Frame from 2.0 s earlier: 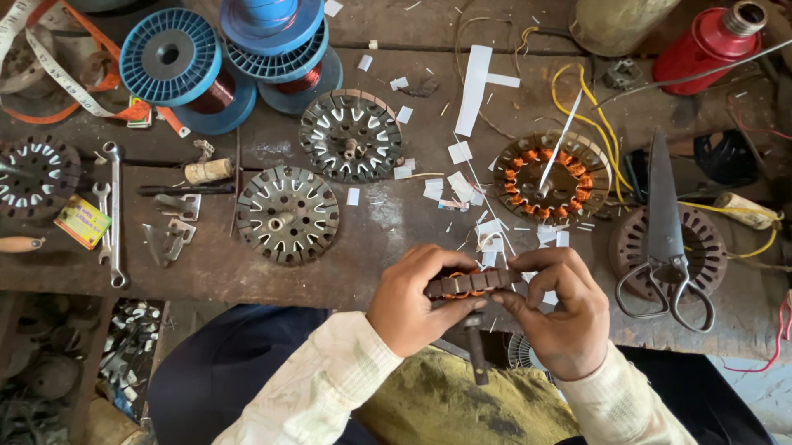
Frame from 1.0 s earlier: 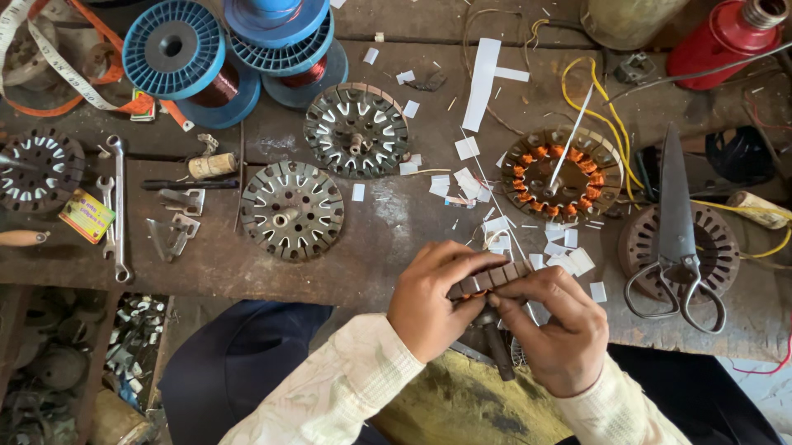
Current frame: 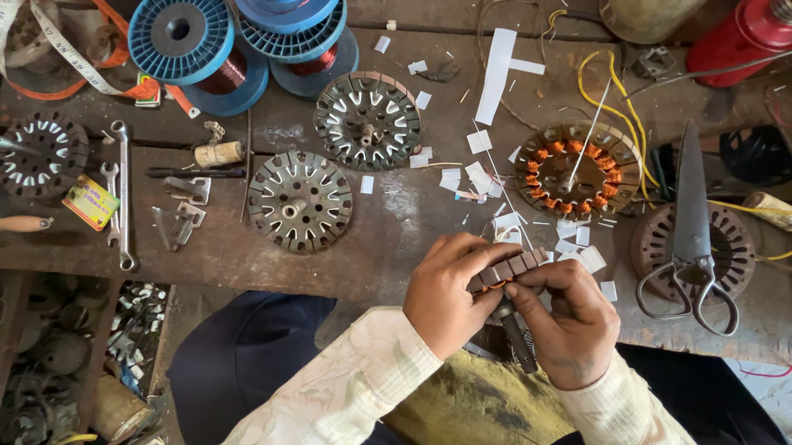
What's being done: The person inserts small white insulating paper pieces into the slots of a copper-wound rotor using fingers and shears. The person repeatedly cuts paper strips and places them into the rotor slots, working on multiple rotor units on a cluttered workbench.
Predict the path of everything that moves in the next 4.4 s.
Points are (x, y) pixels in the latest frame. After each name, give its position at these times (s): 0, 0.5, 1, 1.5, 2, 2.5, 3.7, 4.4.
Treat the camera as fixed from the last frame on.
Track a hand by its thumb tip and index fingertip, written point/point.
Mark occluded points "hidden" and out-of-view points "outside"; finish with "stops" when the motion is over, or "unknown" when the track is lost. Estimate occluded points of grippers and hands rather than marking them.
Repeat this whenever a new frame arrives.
copper-wound rotor with white leads: (507, 271) (508, 268) (508, 263) (497, 259) (485, 256) (485, 257) (458, 226) hidden
left hand: (500, 288)/(515, 246) (499, 284)/(514, 242) (500, 281)/(512, 241) (486, 275)/(489, 215) (477, 264)/(468, 257) (475, 267)/(470, 260) (444, 204)/(434, 191) (572, 183)/(539, 132)
right hand: (513, 289)/(523, 280) (518, 283)/(524, 277) (521, 273)/(523, 272) (510, 275)/(511, 266) (511, 281)/(500, 262) (510, 283)/(499, 265) (739, 252)/(759, 235) (652, 279)/(704, 236)

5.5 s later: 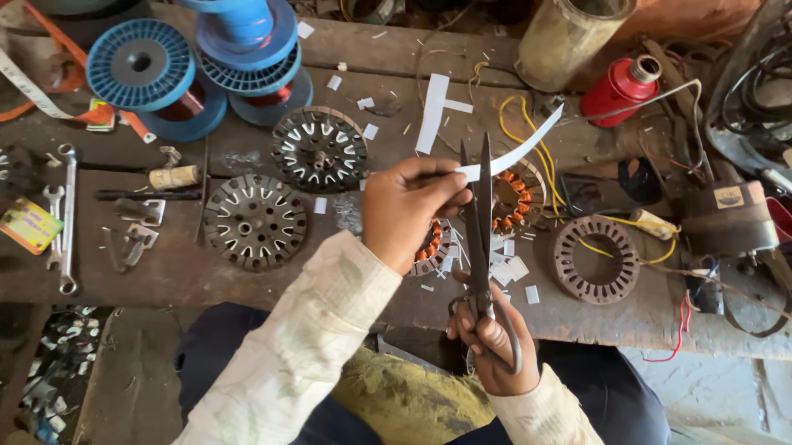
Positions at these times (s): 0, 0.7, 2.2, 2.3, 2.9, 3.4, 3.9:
large metal shears: (480, 269) (476, 263) (469, 266) (471, 267) (469, 264) (620, 231) (597, 229)
long white paper strip: (515, 155) (499, 172) (465, 140) stops
small white paper piece: hidden hidden (455, 184) (456, 186) (456, 193) (422, 192) (439, 194)
left hand: (457, 179)/(457, 170) (454, 183)/(454, 177) (449, 189)/(449, 176) (452, 191)/(451, 177) (451, 200)/(449, 188) (421, 194)/(428, 181) (436, 202)/(435, 193)
right hand: (488, 325)/(459, 276) (464, 326)/(458, 272) (459, 330)/(448, 274) (459, 329)/(450, 274) (449, 325)/(450, 272) (599, 266)/(642, 242) (584, 267)/(619, 238)

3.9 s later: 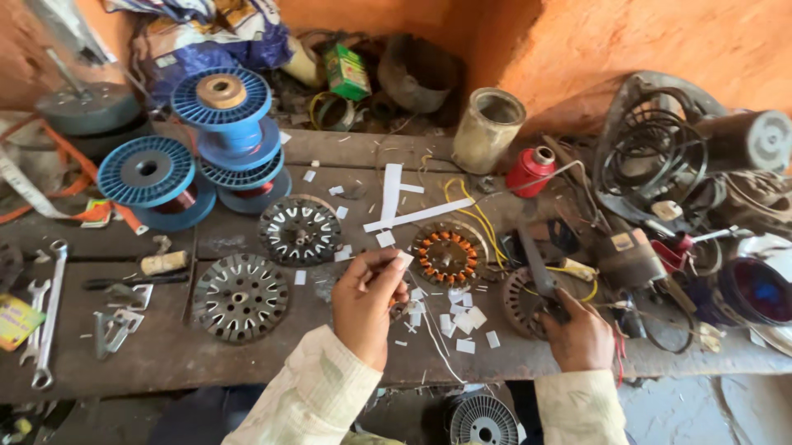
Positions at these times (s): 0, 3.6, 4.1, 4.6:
copper-wound rotor with white leads: (398, 297) hidden (397, 278) (373, 294)
small white paper piece: (403, 258) hidden hidden (458, 286)

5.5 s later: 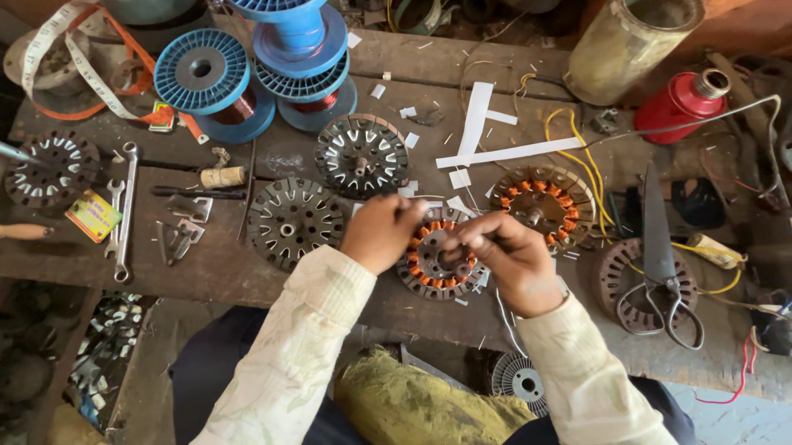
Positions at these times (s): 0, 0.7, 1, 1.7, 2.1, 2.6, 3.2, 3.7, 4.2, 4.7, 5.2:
copper-wound rotor with white leads: (439, 253) (477, 279) (477, 281) (479, 302) (471, 297) (465, 278) (470, 278) (475, 280) (475, 306) stops
small white paper piece: (547, 263) (552, 276) (541, 269) (523, 257) (518, 257) (544, 261) (501, 243) (517, 261) (493, 312) (486, 309) (494, 312)
left hand: (421, 209)/(405, 214) (463, 273)/(460, 258) (472, 287)/(469, 256) (477, 313)/(471, 289) (470, 311)/(464, 292) (463, 290)/(459, 263) (460, 283)/(454, 272) (451, 294)/(465, 283) (475, 324)/(480, 312) (474, 325)/(472, 315) (482, 328)/(477, 314)
right hand: (478, 236)/(471, 236) (562, 271)/(567, 264) (545, 293)/(555, 285) (531, 259)/(536, 250) (529, 258)/(535, 250) (546, 268)/(555, 259) (505, 251)/(511, 247) (523, 268)/(530, 262) (500, 322)/(506, 315) (497, 325)/(498, 312) (502, 323)/(509, 315)

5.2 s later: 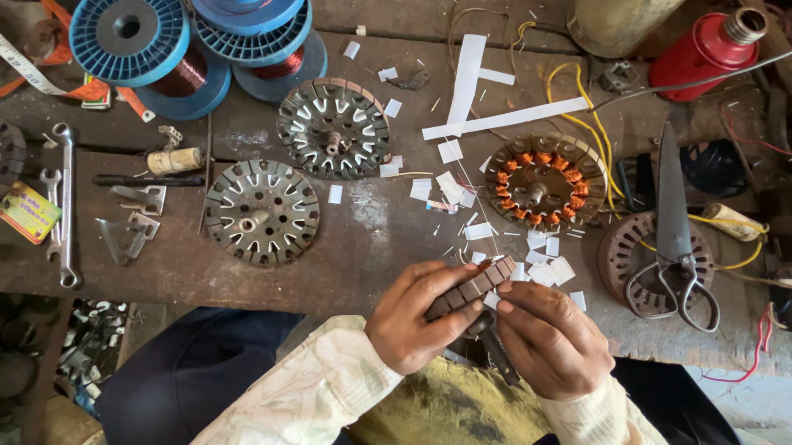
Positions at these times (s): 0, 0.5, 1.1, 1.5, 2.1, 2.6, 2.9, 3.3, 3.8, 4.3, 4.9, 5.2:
copper-wound rotor with white leads: (470, 288) (472, 291) (482, 295) (483, 295) (490, 293) (492, 292) (494, 294) (498, 295) (498, 294) (497, 293) (489, 294) (486, 293)
small white paper piece: (491, 300) (489, 302) (495, 301) (498, 305) (502, 300) (506, 297) (510, 298) (515, 297) (515, 295) (511, 303) hidden hidden
left hand: (478, 317)/(473, 304) (478, 319)/(473, 307) (480, 325)/(481, 314) (484, 323)/(489, 313) (493, 321)/(487, 314) (499, 319)/(495, 310) (498, 322)/(496, 316) (500, 325)/(497, 318) (503, 325)/(499, 316) (498, 325)/(498, 317) (491, 306)/(499, 290) (492, 309)/(500, 288)
right hand: (500, 311)/(508, 304) (497, 317)/(502, 309) (501, 318)/(508, 311) (503, 318)/(513, 308) (513, 310)/(517, 304) (518, 315)/(520, 309) (521, 321)/(520, 314) (531, 325)/(529, 319) (526, 312)/(526, 312) (520, 303)/(521, 302) stops

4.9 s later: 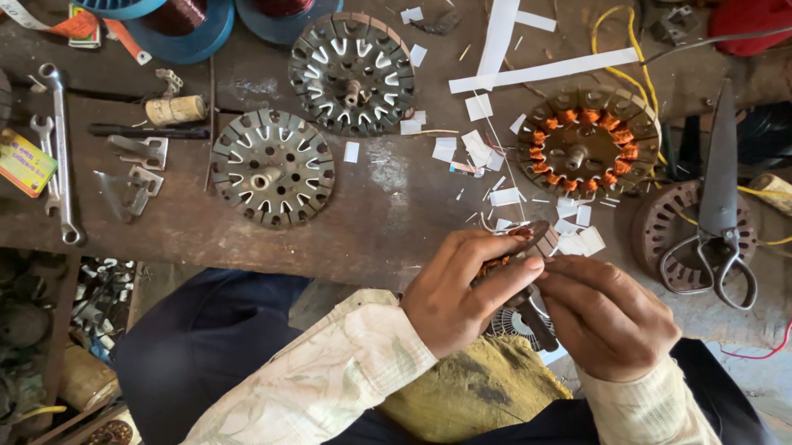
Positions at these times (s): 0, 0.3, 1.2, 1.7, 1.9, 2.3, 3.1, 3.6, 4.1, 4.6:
copper-wound rotor with white leads: (514, 263) (511, 262) (477, 252) (443, 221) (445, 215) (452, 213) (463, 202) (474, 199) (470, 200) (466, 204)
small white paper piece: hidden hidden (531, 273) (497, 284) (526, 276) (563, 243) hidden hidden hidden hidden
left hand: (513, 276)/(531, 261) (515, 279)/(532, 259) (450, 247)/(495, 207) (418, 199)/(439, 174) (444, 193)/(455, 169) (444, 168)/(456, 154) (468, 223)/(441, 185) (482, 209)/(455, 185) (472, 208)/(445, 154) (473, 212)/(467, 180)
right hand: (546, 279)/(547, 275) (546, 278)/(545, 276) (535, 282)/(551, 277) (499, 292)/(515, 292) (533, 270)/(547, 270) (582, 252)/(584, 243) (531, 191)/(534, 177) (534, 192)/(533, 180) (526, 198)/(516, 185) (516, 205)/(500, 190)

